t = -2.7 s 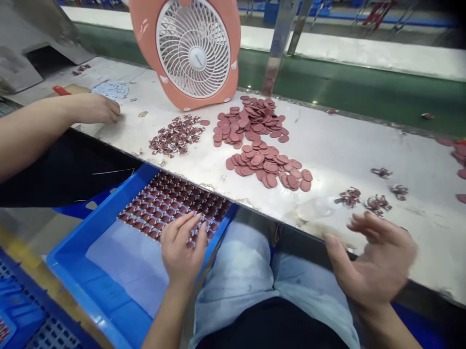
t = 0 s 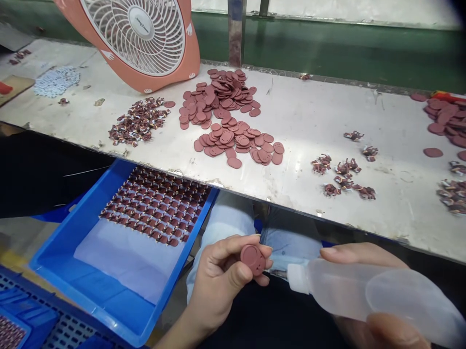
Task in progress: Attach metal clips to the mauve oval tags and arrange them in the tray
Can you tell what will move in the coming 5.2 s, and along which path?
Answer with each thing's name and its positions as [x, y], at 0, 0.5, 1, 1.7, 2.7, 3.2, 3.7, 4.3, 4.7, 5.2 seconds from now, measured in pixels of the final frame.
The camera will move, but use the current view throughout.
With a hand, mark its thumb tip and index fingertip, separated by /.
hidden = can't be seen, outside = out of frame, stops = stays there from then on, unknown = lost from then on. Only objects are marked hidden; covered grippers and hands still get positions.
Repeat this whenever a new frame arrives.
translucent glue bottle with needle tip: [371, 295] [366, 289] [362, 280] [368, 281] [299, 189] [266, 175] stops
mauve oval tag: [253, 259] [251, 255] [249, 252] [248, 253] [224, 238] hidden hidden [266, 252] stops
small maroon and silver clip: [331, 190] [331, 190] [331, 190] [331, 190] [331, 190] [331, 190] [332, 198] [292, 245] [283, 251] [276, 254]
left hand: [248, 267]/[254, 242] [248, 260]/[252, 238] [245, 260]/[249, 235] [246, 257]/[249, 236] [224, 242]/[220, 222] unknown
right hand: [371, 323]/[331, 256] [376, 316]/[335, 252] [363, 308]/[328, 246] [372, 304]/[339, 244] [327, 207]/[296, 170] [283, 185]/[300, 155] [345, 193]/[330, 182] [297, 256]/[285, 242] [289, 261]/[275, 249] [283, 264]/[267, 258]

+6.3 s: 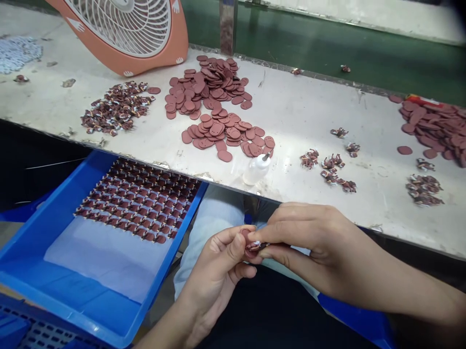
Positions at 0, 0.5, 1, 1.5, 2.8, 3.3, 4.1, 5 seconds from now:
mauve oval tag: [248, 242] [258, 255] [255, 254] [249, 249] [261, 239] [249, 229] [133, 251] [161, 247]
small maroon and silver clip: [255, 247] [272, 274] [264, 276] [263, 276] [297, 236] [256, 244] [119, 253] [156, 247]
left hand: [247, 231]/[254, 234] [261, 254]/[265, 244] [259, 260]/[263, 245] [251, 246]/[254, 237] [264, 227]/[260, 219] [231, 223]/[252, 215] [141, 246]/[145, 245] [165, 249]/[165, 249]
right hand: [265, 248]/[261, 259] [283, 280]/[263, 271] [281, 272]/[258, 268] [275, 265]/[264, 279] [290, 252]/[276, 231] [266, 243]/[256, 238] [197, 254]/[179, 251] [215, 242]/[202, 240]

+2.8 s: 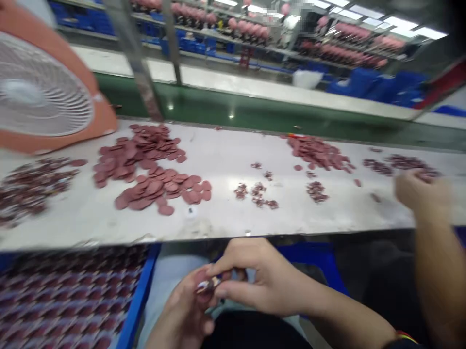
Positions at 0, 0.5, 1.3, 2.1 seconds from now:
mauve oval tag: [205, 294] [190, 288] outside outside
small maroon and silver clip: [207, 286] [198, 292] outside outside
left hand: [201, 280]/[206, 269] [168, 292]/[199, 268] outside outside
right hand: [215, 300]/[203, 283] [202, 298]/[191, 298] outside [168, 318]/[149, 325]

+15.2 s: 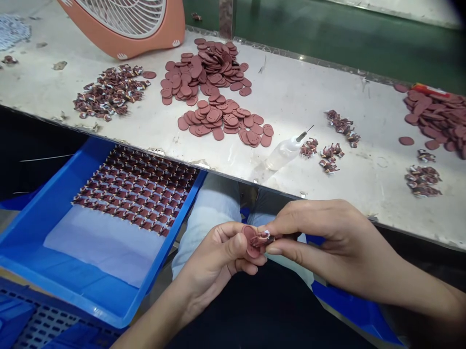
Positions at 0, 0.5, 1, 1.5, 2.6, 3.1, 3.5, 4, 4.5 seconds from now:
mauve oval tag: [251, 240] [249, 237] [247, 236] [248, 236] [245, 243] [248, 276] [243, 259] [239, 234] [231, 227]
small maroon and silver clip: [264, 238] [260, 234] [258, 237] [258, 235] [256, 259] [259, 305] [261, 297] [250, 250] [238, 228]
left hand: [246, 232]/[257, 244] [242, 227]/[254, 241] [243, 226]/[254, 239] [243, 224]/[254, 240] [244, 241]/[253, 251] [258, 306]/[252, 268] [246, 280]/[251, 254] [236, 235]/[248, 235] [224, 222]/[237, 231]
right hand: [270, 248]/[259, 246] [268, 243]/[261, 247] [265, 244]/[263, 249] [264, 243]/[264, 247] [271, 268]/[259, 271] unknown

